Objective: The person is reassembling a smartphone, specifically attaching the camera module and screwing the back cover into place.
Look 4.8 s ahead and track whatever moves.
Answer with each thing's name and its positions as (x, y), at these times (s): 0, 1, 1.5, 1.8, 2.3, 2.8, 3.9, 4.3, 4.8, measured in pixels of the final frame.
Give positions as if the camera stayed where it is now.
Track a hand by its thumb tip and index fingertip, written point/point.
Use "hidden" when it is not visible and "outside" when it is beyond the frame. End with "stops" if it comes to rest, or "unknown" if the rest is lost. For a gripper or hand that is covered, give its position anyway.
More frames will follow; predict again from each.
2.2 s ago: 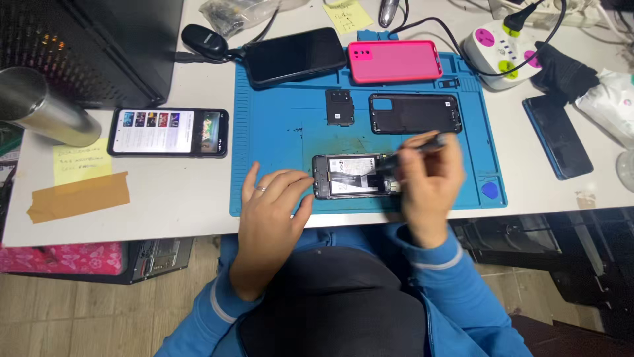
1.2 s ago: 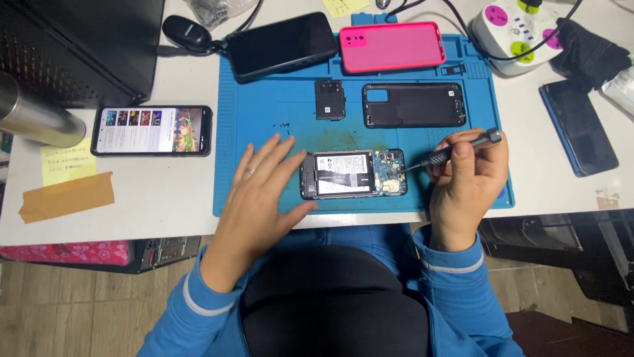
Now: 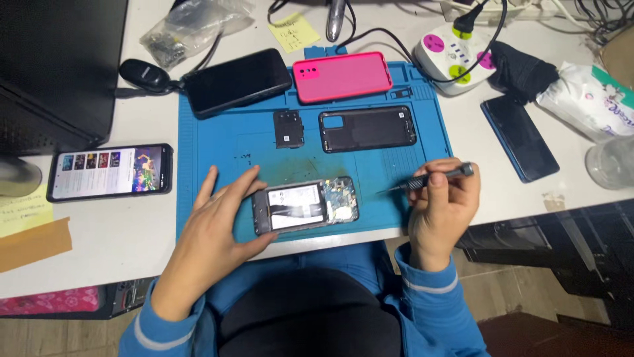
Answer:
precision screwdriver: (428, 180) (420, 179) (417, 180) (416, 179) (417, 180) (419, 182) (343, 187) (337, 191) (329, 190)
black camera module cover: (288, 129) (287, 129) (290, 139) (287, 144) (320, 181) (335, 202) stops
left hand: (275, 235)/(257, 166) (290, 154)/(288, 113) (289, 164)/(281, 124) (280, 162)/(287, 115) (312, 202)/(332, 146) (332, 223)/(347, 176) (344, 235)/(333, 200) (343, 243)/(330, 201) (333, 242)/(324, 199)
right hand: (439, 169)/(436, 172) (430, 167)/(427, 168) (427, 168)/(426, 169) (427, 169)/(425, 169) (427, 169)/(425, 169) (426, 172)/(426, 171) (354, 193)/(338, 185) (342, 197)/(332, 182) (336, 198)/(324, 185)

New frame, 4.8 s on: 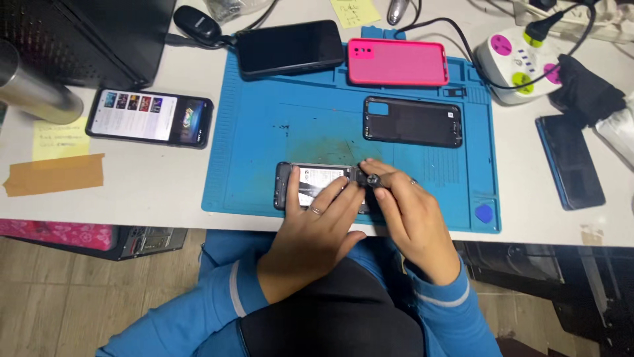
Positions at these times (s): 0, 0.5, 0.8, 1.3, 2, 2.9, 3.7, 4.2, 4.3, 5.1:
precision screwdriver: (371, 180) (451, 170) (465, 166) (464, 170) (456, 174) (387, 189) (388, 188) (387, 189) (387, 189) (378, 199)
left hand: (360, 233)/(362, 189) (338, 225)/(348, 181) (262, 114)/(263, 111) (281, 128)/(280, 129) (353, 159)/(353, 155) (358, 166)/(351, 166) (354, 167)/(355, 167) (353, 166)/(352, 167) (352, 161)/(352, 163) (330, 212)/(335, 179)
right hand: (378, 191)/(366, 175) (452, 172)/(433, 168) (484, 155)/(465, 153) (479, 158)/(463, 157) (476, 161)/(457, 156) (388, 191)/(385, 197) (387, 192)/(385, 196) (386, 193)/(383, 197) (387, 193)/(382, 197) (381, 203)/(374, 189)

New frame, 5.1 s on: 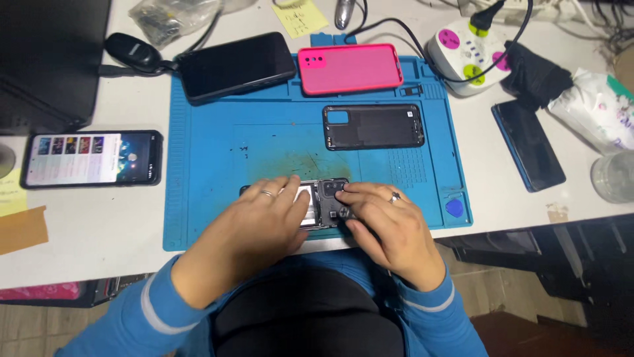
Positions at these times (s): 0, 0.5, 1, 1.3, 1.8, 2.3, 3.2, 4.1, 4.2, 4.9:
precision screwdriver: (346, 212) (355, 215) (365, 120) (364, 119) (364, 125) (348, 269) (343, 236) (381, 232) (393, 216) (347, 183)
opened smartphone with exposed battery: (299, 206) (309, 195) (296, 146) (299, 146) (301, 154) (302, 226) (298, 196) (302, 201) stops
black camera module cover: (334, 201) (330, 188) hidden hidden hidden (339, 219) (338, 191) (340, 197) stops
left hand: (302, 228)/(302, 194) (302, 213)/(305, 185) (286, 154)/(289, 153) (285, 151)/(286, 156) (283, 169)/(289, 161) (316, 271)/(301, 217) (273, 186)/(264, 185) (291, 181)/(293, 187) (320, 178)/(327, 181) (324, 156)/(329, 151)
right hand: (349, 216)/(341, 202) (346, 199)/(347, 196) (340, 122)/(342, 115) (340, 121)/(340, 119) (347, 147)/(345, 139) (351, 242)/(344, 232) (350, 218)/(339, 205) (379, 219)/(354, 202) (374, 197)/(366, 184) (328, 161)/(326, 157)

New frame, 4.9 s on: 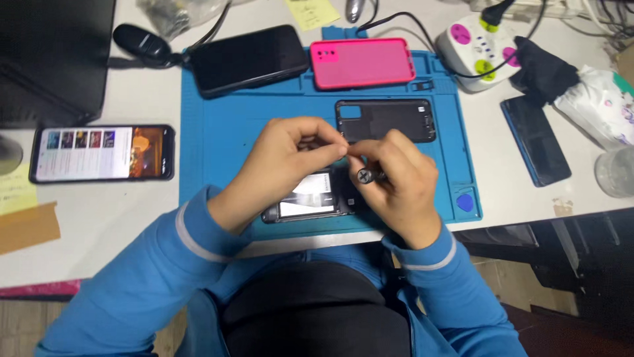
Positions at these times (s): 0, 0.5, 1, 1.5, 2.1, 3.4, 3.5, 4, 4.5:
precision screwdriver: (368, 176) (364, 137) (349, 141) (343, 145) (340, 147) (346, 148) (348, 147) (377, 123) (366, 117)
left hand: (344, 148)/(348, 144) (339, 233)/(346, 200) (330, 226)/(347, 201) (325, 220)/(342, 200) (321, 216)/(341, 201) (321, 215)/(340, 201) (322, 216)/(341, 201) (332, 223)/(342, 202) (346, 219)/(344, 199)
right hand: (349, 154)/(347, 150) (349, 162)/(371, 160) (341, 168)/(342, 168) (337, 163)/(345, 164) (342, 168)/(347, 166) (340, 170)/(339, 164) (342, 168)/(339, 162) (371, 100)/(352, 128) (370, 116)/(356, 111)

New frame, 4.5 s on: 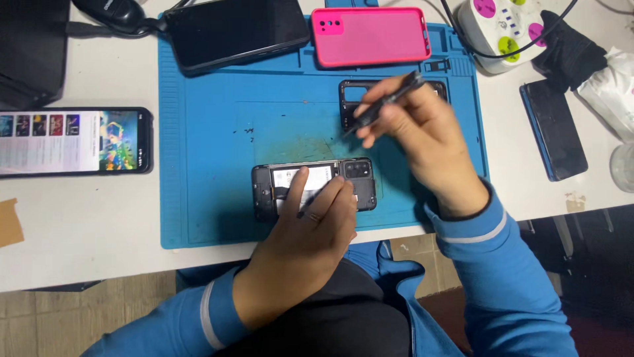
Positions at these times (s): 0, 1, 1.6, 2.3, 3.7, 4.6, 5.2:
precision screwdriver: (381, 106) (373, 125) (372, 126) (380, 122) (374, 125) (376, 134) (374, 126)
left hand: (354, 221)/(353, 200) (347, 240)/(354, 203) (347, 243)/(353, 205) (347, 247)/(354, 204) (346, 245)/(354, 203) stops
right hand: (387, 106)/(370, 99) (368, 130)/(355, 131) (367, 129)/(354, 130) (378, 121)/(361, 122) (372, 125)/(356, 127) (354, 148)/(381, 135) (354, 139)/(381, 128)

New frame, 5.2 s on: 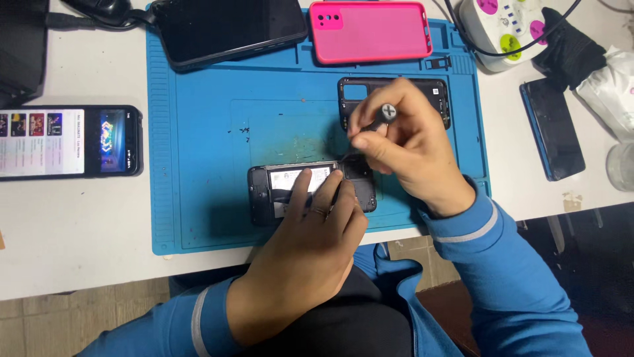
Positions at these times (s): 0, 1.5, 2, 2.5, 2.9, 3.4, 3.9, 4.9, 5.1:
precision screwdriver: (374, 126) (365, 141) (364, 142) (372, 137) (367, 137) (379, 136) (373, 133) (384, 134) (380, 136)
left hand: (347, 242)/(352, 209) (342, 237)/(350, 208) (341, 233)/(349, 211) (340, 236)/(349, 214) (341, 234)/(349, 212) (341, 229)/(349, 210) (344, 234)/(350, 206) stops
right hand: (355, 139)/(383, 127) (372, 135)/(356, 130) (374, 140)/(357, 140) (355, 143)/(356, 122) (370, 140)/(357, 132) (349, 141)/(379, 141) (359, 148)/(354, 136) (354, 142)/(382, 138) (356, 141)/(362, 127)

